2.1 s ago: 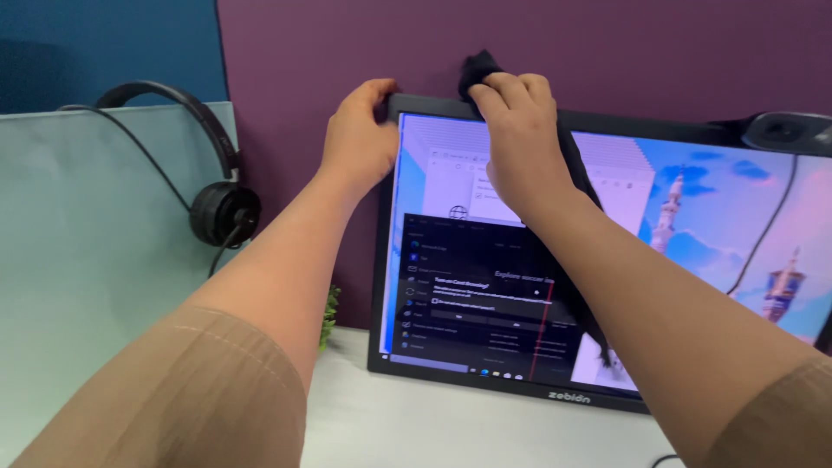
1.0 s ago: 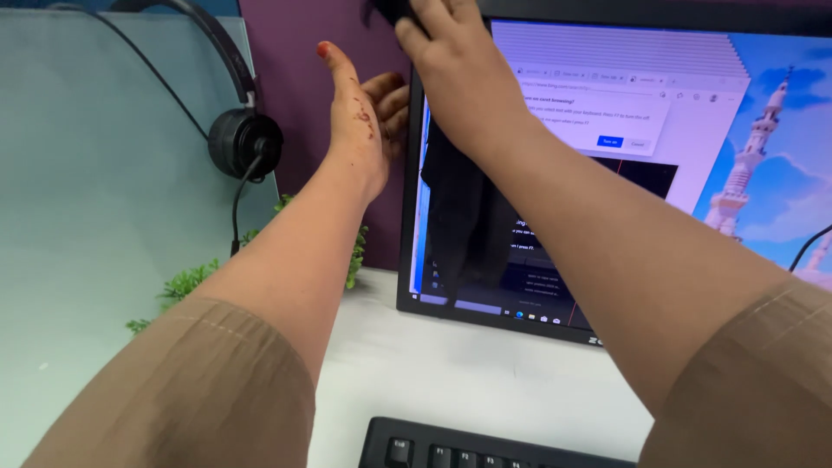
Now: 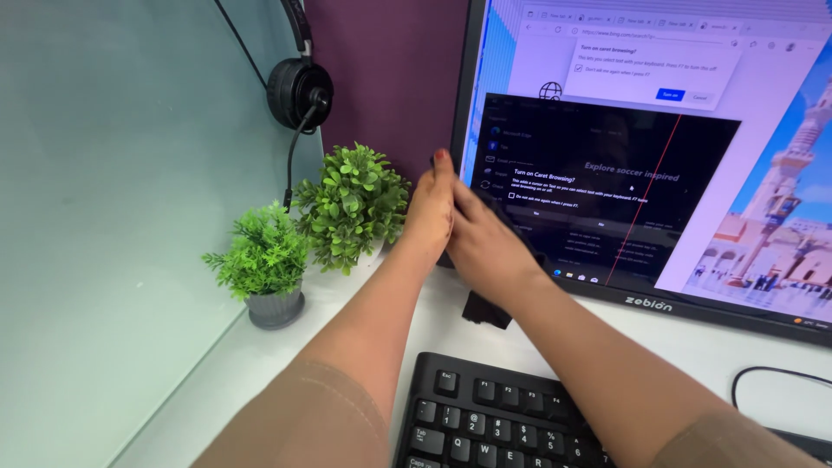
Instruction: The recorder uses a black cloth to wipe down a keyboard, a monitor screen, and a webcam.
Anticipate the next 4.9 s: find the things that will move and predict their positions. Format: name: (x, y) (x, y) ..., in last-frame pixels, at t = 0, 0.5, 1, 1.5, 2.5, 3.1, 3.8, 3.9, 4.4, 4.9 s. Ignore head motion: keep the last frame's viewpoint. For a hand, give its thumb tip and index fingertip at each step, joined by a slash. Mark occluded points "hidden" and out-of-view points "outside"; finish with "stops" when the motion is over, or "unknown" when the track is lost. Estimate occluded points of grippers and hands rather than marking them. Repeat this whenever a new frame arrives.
black cloth: (487, 286) (500, 186) (487, 295) (575, 311) (657, 273) (740, 193) outside outside (657, 253) (739, 191)
left hand: (440, 150)/(458, 174) (411, 128)/(431, 154) (412, 173)/(441, 183) (503, 190)/(433, 162) (544, 111)/(517, 24) (561, 128)/(585, 34) (566, 186)/(595, 42) (567, 186)/(596, 42) (529, 178)/(567, 41) (492, 158)/(507, 9)
right hand: (454, 243)/(436, 218) (466, 111)/(448, 86) (458, 244)/(433, 217) (544, 297)/(510, 263) (565, 258)/(520, 228) (731, 117)/(714, 28) outside outside (640, 237)/(613, 173) (752, 146)/(773, 37)

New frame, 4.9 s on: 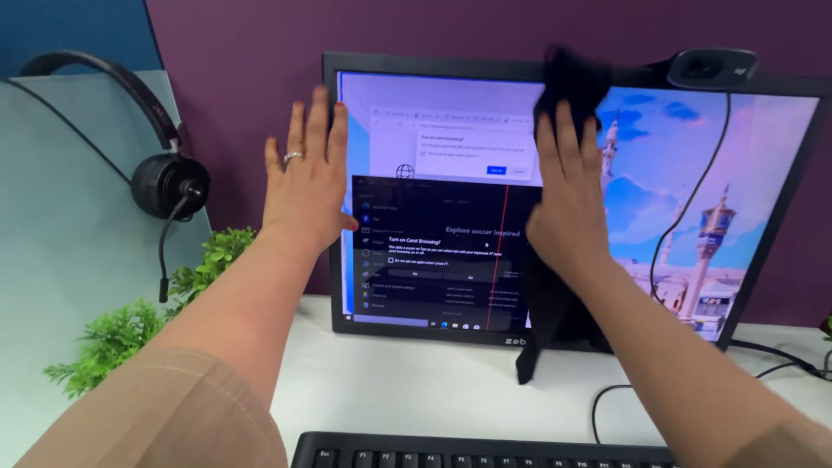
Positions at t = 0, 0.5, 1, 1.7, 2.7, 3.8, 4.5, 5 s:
black cloth: (553, 241) (476, 301) (553, 248) (417, 282) (444, 232) (608, 287) (669, 284) (627, 268)
left hand: (353, 229)/(337, 104) (336, 239)/(334, 106) (333, 242)/(336, 107) (331, 241)/(325, 108) (350, 239)/(332, 105) (518, 225)/(536, 88) (523, 226)/(539, 84) (524, 230)/(542, 82)
right hand: (556, 202)/(543, 121) (458, 285)/(412, 241) (552, 214)/(526, 137) (397, 277)/(367, 218) (433, 172)/(392, 92) (591, 270)/(637, 193) (664, 254)/(720, 166) (606, 219)/(647, 151)

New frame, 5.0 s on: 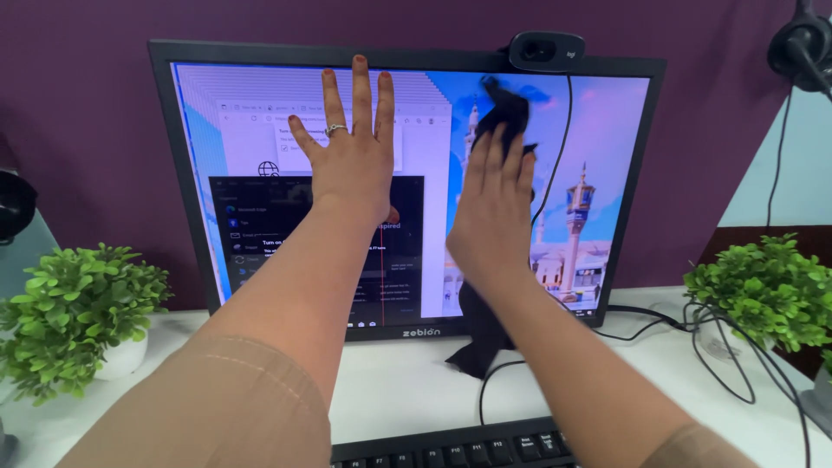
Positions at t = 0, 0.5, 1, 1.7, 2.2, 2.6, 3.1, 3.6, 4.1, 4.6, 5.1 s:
black cloth: (486, 247) (521, 253) (486, 245) (596, 258) (583, 233) (593, 260) (582, 234) (570, 245) (551, 260) (558, 251) (546, 264)
left hand: (393, 220)/(382, 72) (391, 219)/(380, 70) (389, 219)/(376, 70) (400, 207)/(393, 59) (427, 184)/(468, 66) (426, 165)/(478, 66) (424, 174)/(476, 72) (431, 197)/(472, 73) (428, 206)/(460, 78) (435, 207)/(467, 69) (436, 235)/(379, 137)
right hand: (467, 203)/(489, 135) (531, 204)/(562, 136) (464, 207)/(474, 148) (631, 161)/(635, 114) (561, 151)/(595, 80) (552, 248)/(583, 167) (576, 169)/(615, 93) (540, 225)/(565, 152) (573, 231)/(601, 166) (571, 199)/(597, 130) (545, 262)/(593, 204)

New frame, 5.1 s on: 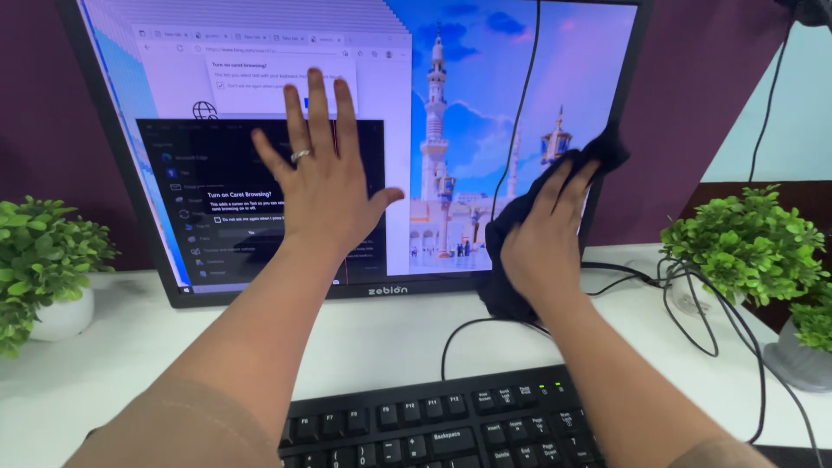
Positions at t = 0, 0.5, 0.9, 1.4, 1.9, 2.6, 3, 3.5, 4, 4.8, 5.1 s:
black cloth: (520, 227) (537, 220) (525, 243) (540, 216) (530, 238) (520, 248) (507, 283) (547, 178) (520, 243) (586, 132) (528, 106)
left hand: (402, 196)/(333, 85) (396, 213)/(343, 101) (385, 224)/(343, 102) (384, 227)/(342, 111) (367, 231)/(337, 108) (356, 235)/(337, 115) (352, 238)/(338, 115) (334, 212)/(341, 115) (331, 208)/(337, 116) (330, 208)/(342, 115) (315, 209)/(295, 103)
right hand: (519, 225)/(571, 163) (564, 113)/(612, 48) (531, 247)/(560, 183) (535, 149)/(588, 72) (525, 257)/(571, 187) (517, 247)/(569, 194) (527, 273)/(548, 262) (559, 112)/(595, 72) (540, 221)/(524, 183) (640, 127)/(690, 59) (439, 92)/(406, 28)

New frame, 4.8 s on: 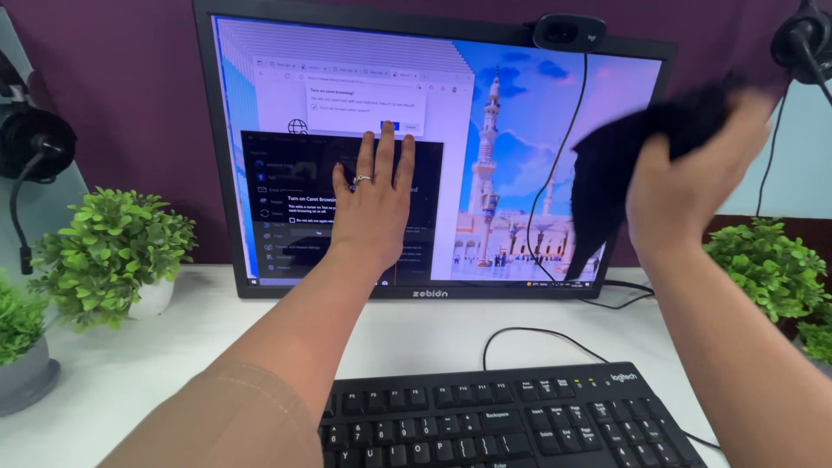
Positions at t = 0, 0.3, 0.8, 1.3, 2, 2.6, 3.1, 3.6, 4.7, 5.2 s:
black cloth: (621, 162) (576, 138) (496, 245) (429, 106) (460, 195) (352, 130) (363, 267) (481, 261) (481, 273) (441, 282)
left hand: (388, 216)/(408, 136) (376, 216)/(373, 125) (333, 234)/(297, 144) (295, 224)/(247, 135) (257, 228)/(201, 157) (171, 156)/(236, 168) (201, 204)/(220, 191) (310, 242)/(213, 218) (256, 292)/(276, 280) (257, 293)/(276, 280)
right hand: (669, 161)/(714, 108) (496, 122)/(478, 70) (468, 287)/(399, 263) (419, 138)/(394, 65) (440, 226)/(391, 178) (284, 154)/(245, 87) (320, 295)/(261, 280) (478, 306)/(407, 303) (460, 296)/(433, 285) (404, 299)/(381, 289)

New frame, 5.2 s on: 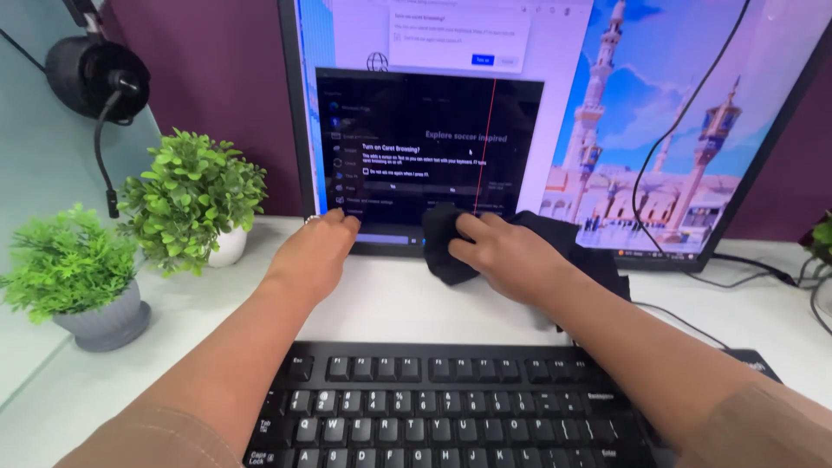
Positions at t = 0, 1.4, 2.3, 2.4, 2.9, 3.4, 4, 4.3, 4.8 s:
black cloth: (533, 247) (583, 268) (644, 275) (626, 270) (764, 309) outside (781, 194) (736, 194) (770, 155)
left hand: (326, 249)/(345, 236) (326, 267)/(344, 235) (367, 267)/(385, 238) (404, 264)/(420, 239) (499, 301)/(492, 257) (508, 288)/(518, 251) (698, 225)/(708, 210) (726, 96)/(796, 30) (700, 74)/(773, 2)
right hand: (488, 264)/(462, 252) (536, 286)/(510, 266) (596, 285)/(563, 268) (579, 283)/(543, 269) (680, 283)/(654, 265) outside outside/(829, 110) (778, 140)/(784, 136) (816, 106)/(821, 95)

